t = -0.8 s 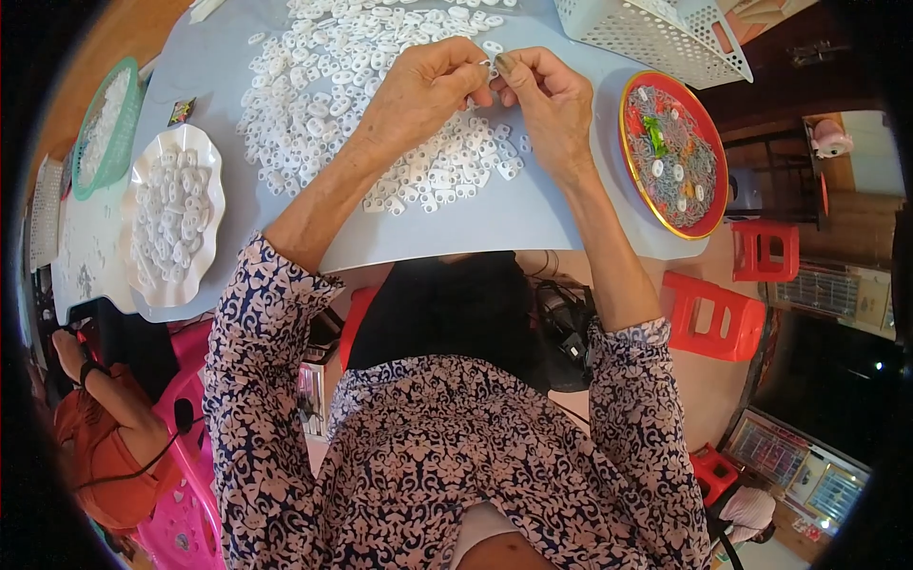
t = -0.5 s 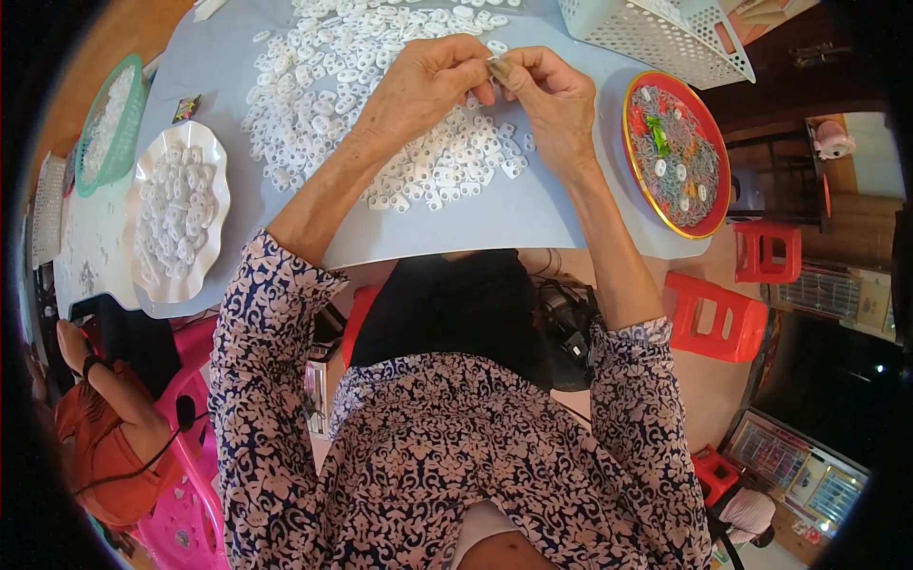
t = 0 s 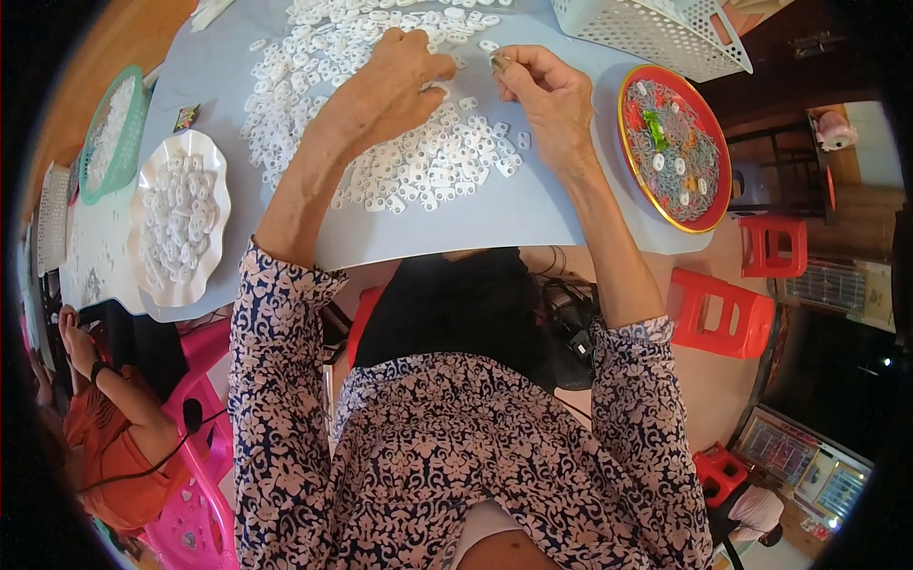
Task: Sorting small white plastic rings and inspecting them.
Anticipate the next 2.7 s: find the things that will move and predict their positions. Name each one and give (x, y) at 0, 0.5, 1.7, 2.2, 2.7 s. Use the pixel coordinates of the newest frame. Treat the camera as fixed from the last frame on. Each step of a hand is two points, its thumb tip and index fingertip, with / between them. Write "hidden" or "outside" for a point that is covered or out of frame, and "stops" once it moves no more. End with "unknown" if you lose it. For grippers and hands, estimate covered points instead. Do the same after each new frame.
small white plastic ring: hidden (456, 74) (474, 53) stops
left hand: (433, 89)/(443, 78) (446, 84)/(446, 75) (461, 49)/(469, 47) stops
right hand: (502, 65)/(496, 63) (499, 66)/(489, 65) (488, 74)/(487, 53) (486, 76)/(486, 46) (483, 81)/(482, 49)

